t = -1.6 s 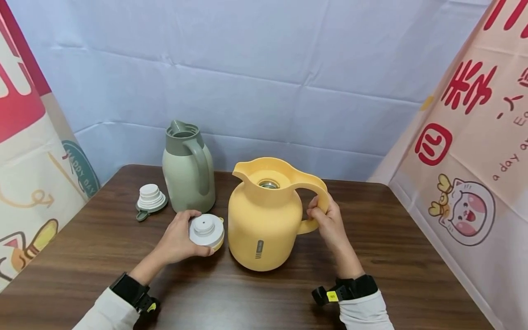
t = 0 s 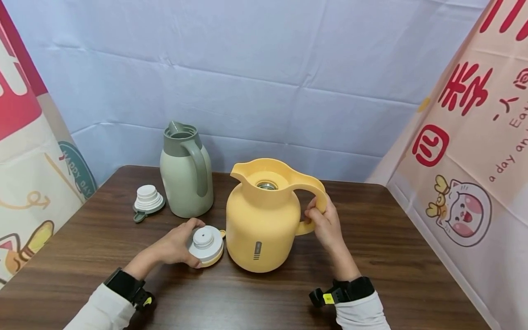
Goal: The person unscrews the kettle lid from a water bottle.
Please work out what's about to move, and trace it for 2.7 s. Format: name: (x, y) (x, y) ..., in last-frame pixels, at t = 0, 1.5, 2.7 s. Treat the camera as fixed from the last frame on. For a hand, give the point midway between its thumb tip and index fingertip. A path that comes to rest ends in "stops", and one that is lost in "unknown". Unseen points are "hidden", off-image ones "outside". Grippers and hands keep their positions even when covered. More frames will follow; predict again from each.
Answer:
yellow thermos kettle: (263, 222) (280, 196) (288, 171)
white and yellow kettle lid: (206, 245) (232, 212) (242, 189)
left hand: (210, 244) (236, 213) (246, 191)
right hand: (314, 208) (329, 196) (327, 173)

